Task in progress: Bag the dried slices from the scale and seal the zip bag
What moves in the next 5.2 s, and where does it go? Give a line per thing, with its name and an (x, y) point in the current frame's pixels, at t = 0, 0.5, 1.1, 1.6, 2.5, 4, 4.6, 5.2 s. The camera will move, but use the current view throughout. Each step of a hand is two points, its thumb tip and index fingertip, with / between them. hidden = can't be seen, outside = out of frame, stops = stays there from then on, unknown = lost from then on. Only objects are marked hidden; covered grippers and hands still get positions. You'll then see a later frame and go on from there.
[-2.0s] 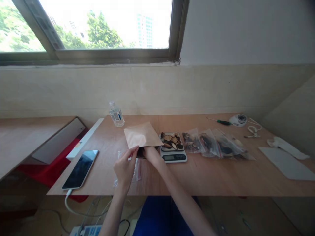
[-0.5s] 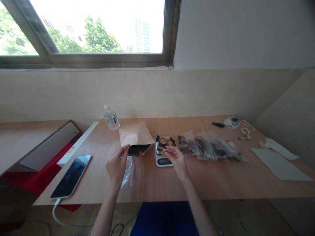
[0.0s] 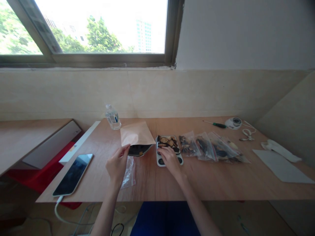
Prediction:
clear zip bag: (128, 174) (128, 174) (128, 174) (128, 174) (122, 168) (153, 152) (154, 152) (149, 155)
handful of dried slices: (169, 144) (169, 144) (169, 144) (169, 144) (169, 144) (172, 142) (165, 141) (150, 155)
left hand: (128, 148)/(129, 145) (130, 151)/(130, 148) (129, 151)/(130, 147) (129, 151)/(129, 148) (135, 168)/(133, 164) (146, 151)/(147, 155) (149, 151)/(151, 153) (142, 152)/(143, 157)
right hand: (162, 154)/(155, 151) (132, 161)/(133, 155) (143, 163)/(134, 158) (138, 161)/(134, 158) (148, 186)/(140, 185) (172, 145)/(171, 141) (165, 142)/(160, 144) (162, 141)/(165, 133)

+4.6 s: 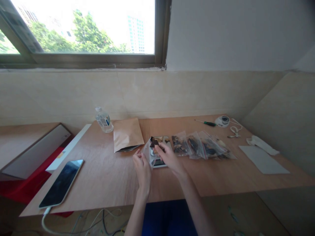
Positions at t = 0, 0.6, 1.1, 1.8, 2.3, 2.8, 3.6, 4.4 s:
clear zip bag: (147, 155) (142, 159) (143, 160) (145, 159) (147, 156) (145, 157) (143, 160) (143, 161)
handful of dried slices: (156, 144) (142, 159) (144, 160) (145, 160) hidden hidden hidden hidden
dark dried slice: hidden hidden hidden hidden hidden (152, 138) (155, 139) (142, 155)
left hand: (142, 154)/(143, 155) (135, 156)/(136, 161) (137, 155)/(137, 161) (138, 156)/(140, 160) (142, 154)/(143, 156) unknown
right hand: (156, 145)/(152, 147) (155, 143)/(157, 134) (161, 144)/(160, 143) (165, 138)/(164, 139) (152, 140)/(150, 143) (150, 139)/(144, 141) (156, 141)/(154, 141) (150, 146)/(145, 144)

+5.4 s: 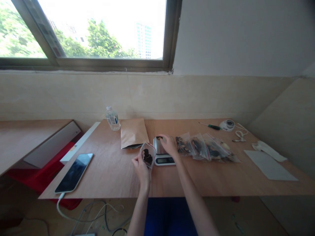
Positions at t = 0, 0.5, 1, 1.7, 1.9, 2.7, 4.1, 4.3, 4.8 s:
clear zip bag: (147, 157) (147, 158) (148, 159) (167, 166) (167, 164) (165, 166) (166, 168) stops
left hand: (141, 153)/(140, 157) (140, 154)/(140, 158) (139, 153)/(139, 157) (159, 161)/(162, 157) (156, 158)/(159, 157) (152, 158)/(152, 157) (155, 160)/(157, 159) (155, 160)/(156, 160) (154, 160)/(154, 160)
right hand: (161, 139)/(158, 136) (159, 140)/(155, 139) (161, 144)/(157, 140) (181, 154)/(179, 156) (178, 156)/(176, 156) (180, 156)/(178, 155) (178, 157)/(176, 156) stops

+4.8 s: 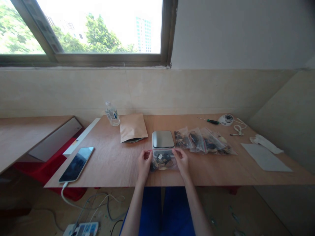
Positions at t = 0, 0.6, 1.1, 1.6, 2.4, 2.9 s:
right hand: (174, 150)/(173, 150) (175, 150)/(174, 150) (170, 153)/(170, 153) (172, 153)/(172, 153) (169, 154)/(168, 155) (166, 155)/(165, 153)

